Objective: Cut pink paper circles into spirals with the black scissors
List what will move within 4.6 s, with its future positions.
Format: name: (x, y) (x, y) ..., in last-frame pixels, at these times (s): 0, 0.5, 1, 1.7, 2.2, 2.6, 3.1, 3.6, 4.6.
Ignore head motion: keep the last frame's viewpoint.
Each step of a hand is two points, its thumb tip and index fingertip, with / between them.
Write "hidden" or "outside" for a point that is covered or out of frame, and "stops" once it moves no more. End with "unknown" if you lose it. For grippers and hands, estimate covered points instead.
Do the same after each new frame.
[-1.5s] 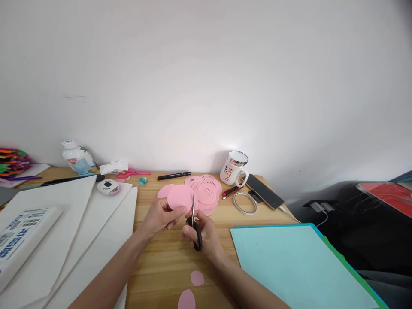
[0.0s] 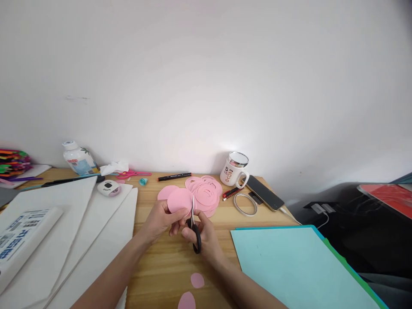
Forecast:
left hand: (189, 210)/(184, 221) (188, 209)/(181, 219) (187, 206)/(180, 213) (188, 209)/(181, 215) (187, 208)/(179, 214) (187, 206)/(181, 213) (189, 211)/(181, 218) (187, 209)/(181, 216) (187, 206)/(183, 213)

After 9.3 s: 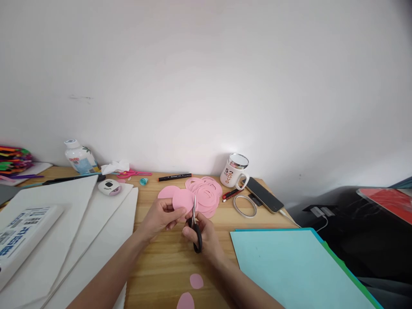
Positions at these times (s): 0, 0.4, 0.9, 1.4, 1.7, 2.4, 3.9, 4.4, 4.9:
right hand: (183, 229)/(186, 221) (183, 230)/(186, 223) (182, 229)/(186, 224) (177, 236)/(184, 223) (179, 236)/(186, 221) (182, 229)/(186, 224) (184, 227)/(186, 221) (184, 227)/(188, 223) (181, 230)/(184, 223)

